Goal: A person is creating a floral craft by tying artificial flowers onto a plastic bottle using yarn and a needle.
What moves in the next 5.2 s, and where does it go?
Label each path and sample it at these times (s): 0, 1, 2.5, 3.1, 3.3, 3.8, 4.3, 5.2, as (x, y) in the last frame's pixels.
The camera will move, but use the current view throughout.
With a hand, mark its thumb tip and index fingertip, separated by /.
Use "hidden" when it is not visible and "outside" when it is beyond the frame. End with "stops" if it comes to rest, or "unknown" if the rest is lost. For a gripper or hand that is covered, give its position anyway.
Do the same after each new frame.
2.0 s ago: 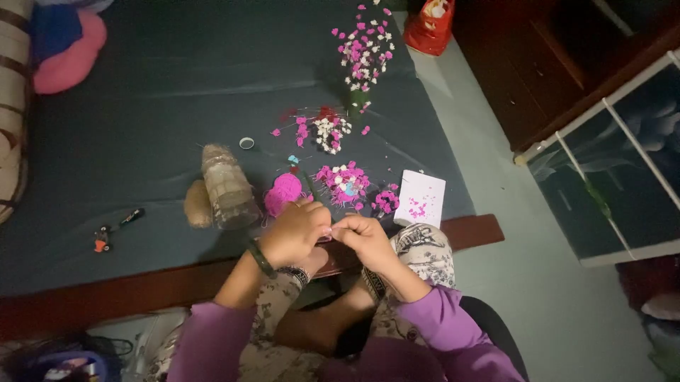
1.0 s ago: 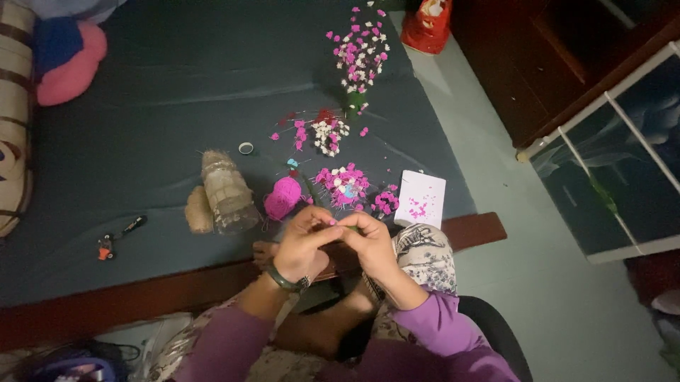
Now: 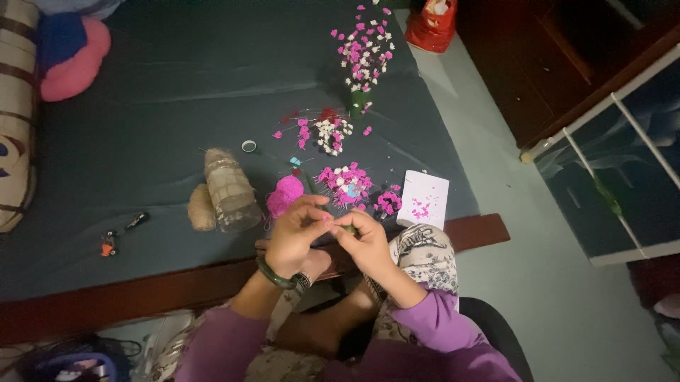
small pink yarn flower: (328, 218) (327, 222) (328, 211) (309, 207) (311, 198) (292, 205) (295, 210) (314, 199)
purple thread snips: hidden hidden hidden hidden (360, 223) (360, 223) (352, 222) (333, 220)
left hand: (333, 226)/(326, 223) (328, 220)/(324, 224) (340, 221)/(328, 215) (309, 210)/(317, 211) (314, 204)/(311, 208) (292, 207)/(294, 206) (293, 207)/(297, 207) (314, 200)/(314, 199)
right hand: (331, 231)/(333, 230) (330, 225)/(328, 226) (333, 222)/(332, 220) (345, 222)/(343, 216) (318, 242)/(316, 235) (333, 246)/(334, 247) (358, 235)/(366, 229) (325, 227)/(333, 221)

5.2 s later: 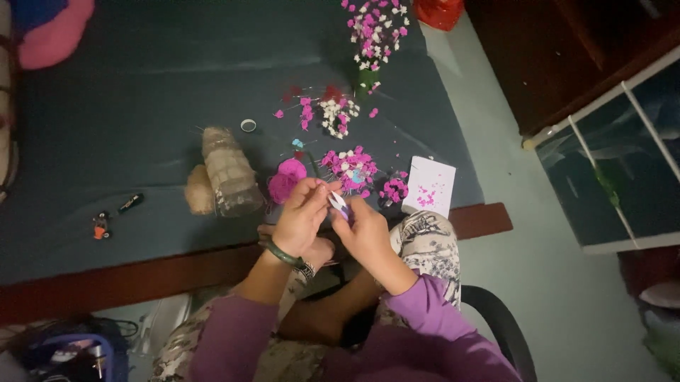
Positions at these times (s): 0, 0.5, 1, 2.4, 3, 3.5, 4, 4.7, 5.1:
purple thread snips: (340, 206) (342, 201) (373, 209) (404, 194) (410, 155) (418, 145) (420, 157) (423, 177) (423, 177)
left hand: (322, 185)/(322, 184) (328, 187)/(329, 187) (326, 192)/(329, 194) (302, 208)/(313, 198) unknown
right hand: (332, 213)/(341, 207) (333, 207)/(339, 201) (351, 207)/(356, 183) (378, 198)/(388, 196) (401, 157)/(408, 152) (410, 145)/(422, 141) (414, 193)/(421, 175) (325, 236)/(327, 228) (321, 225)/(326, 221)

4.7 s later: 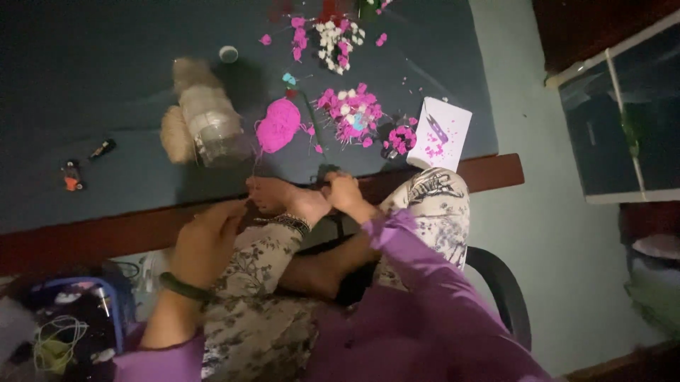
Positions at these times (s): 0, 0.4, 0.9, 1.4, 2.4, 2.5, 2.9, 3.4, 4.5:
small pink yarn flower: hidden hidden (248, 195) (289, 192) (399, 184) (387, 174) (411, 207) (440, 246) (438, 233)
long green stem strip: (314, 125) (316, 124) (331, 145) (337, 150) (402, 186) (395, 184) (339, 176) stops
left hand: (232, 217)/(241, 203) (231, 213)/(235, 195) (247, 199)/(245, 186) (313, 253)/(318, 236) (400, 195)/(408, 178) (389, 181)/(398, 165) (412, 228)/(429, 209) (434, 249)/(439, 236) (439, 226)/(445, 221)
right hand: (324, 189)/(327, 179) (320, 175)/(325, 171) (328, 165)/(324, 159) (349, 171)/(347, 173) (473, 206)/(465, 203) (484, 209)/(478, 207) (412, 265)/(422, 197) (449, 254)/(448, 248) (430, 251)/(428, 247)

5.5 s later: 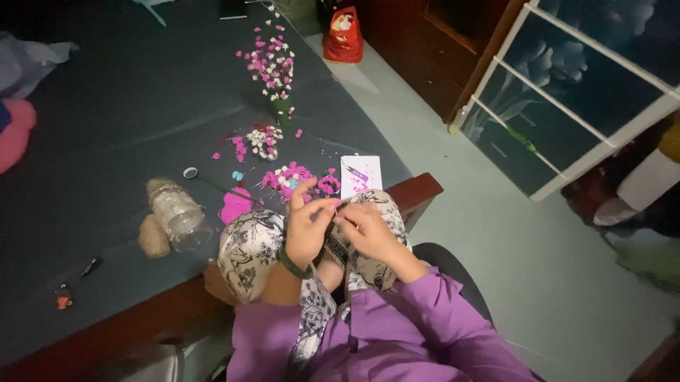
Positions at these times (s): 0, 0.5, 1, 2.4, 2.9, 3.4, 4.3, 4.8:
small pink yarn flower: (336, 205) (342, 212) (343, 216) (338, 211) (340, 261) (350, 269) (346, 264) (348, 249)
left hand: (332, 208)/(339, 203) (338, 212)/(345, 212) (344, 221)/(344, 218) (337, 211)/(338, 211) (339, 260)/(337, 262) (345, 271)/(347, 270) (348, 265)/(343, 260) (345, 243)/(345, 264)
right hand: (338, 217)/(340, 223) (344, 205)/(340, 204) (345, 219)/(344, 208) (344, 218)/(347, 205) (341, 268)/(342, 257) (350, 269)/(352, 267) (351, 257)/(349, 258) (348, 249)/(348, 247)

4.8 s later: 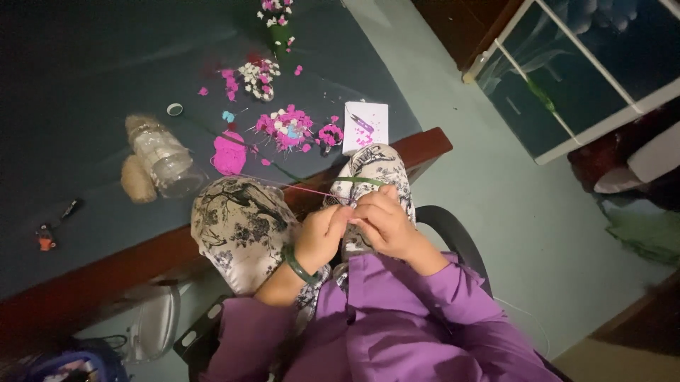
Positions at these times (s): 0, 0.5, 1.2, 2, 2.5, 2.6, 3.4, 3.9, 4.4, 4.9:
small pink yarn flower: (350, 218) (347, 210) (355, 212) (357, 229) (352, 232) (351, 224) (342, 203) (358, 215) (356, 213) (354, 211)
left hand: (347, 209)/(345, 231) (342, 210)/(343, 220) (355, 221)/(361, 213) (359, 232)/(356, 224) (349, 237)/(354, 227) (351, 236)/(354, 226) (341, 200)/(344, 210) (358, 215)/(358, 223) (354, 208)/(359, 218) (351, 208)/(354, 214)
right hand: (351, 219)/(350, 217) (352, 214)/(349, 212) (362, 209)/(359, 217) (358, 227)/(362, 230) (352, 232)/(344, 223) (352, 228)/(344, 222) (360, 195)/(355, 183) (365, 215)/(359, 213) (360, 214)/(359, 210) (362, 210)/(355, 207)

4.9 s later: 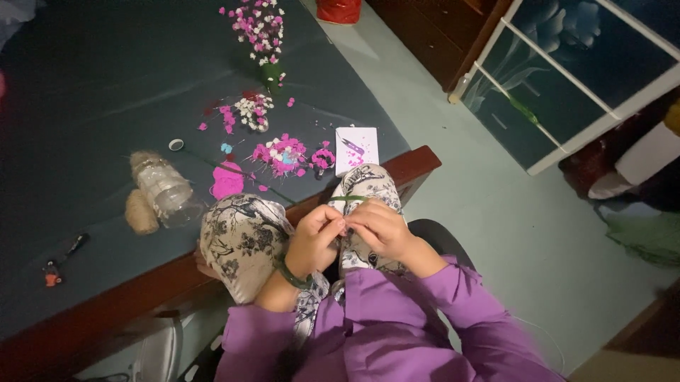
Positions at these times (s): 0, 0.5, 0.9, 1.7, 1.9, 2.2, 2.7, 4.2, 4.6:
small pink yarn flower: (345, 224) (336, 226) (348, 226) (337, 210) (337, 208) (337, 207) (328, 200) (318, 194) (321, 193)
long green stem strip: (292, 202) (292, 202) (292, 202) (292, 202) (300, 200) (295, 202) (256, 189) (248, 190) (244, 186)
left hand: (343, 222)/(346, 227) (335, 220)/(338, 230) (346, 222)/(350, 228) (332, 208)/(338, 214) (333, 206)/(338, 211) (332, 205)/(338, 211) (323, 196)/(327, 201) (317, 196)/(322, 196) (318, 199)/(322, 195)
right hand: (351, 222)/(345, 220) (365, 220)/(362, 204) (355, 229)/(359, 211) (399, 202)/(398, 205) (371, 207)/(376, 201) (367, 205)/(371, 205) (357, 191)/(362, 198) (321, 197)/(325, 180) (323, 195)/(322, 189)

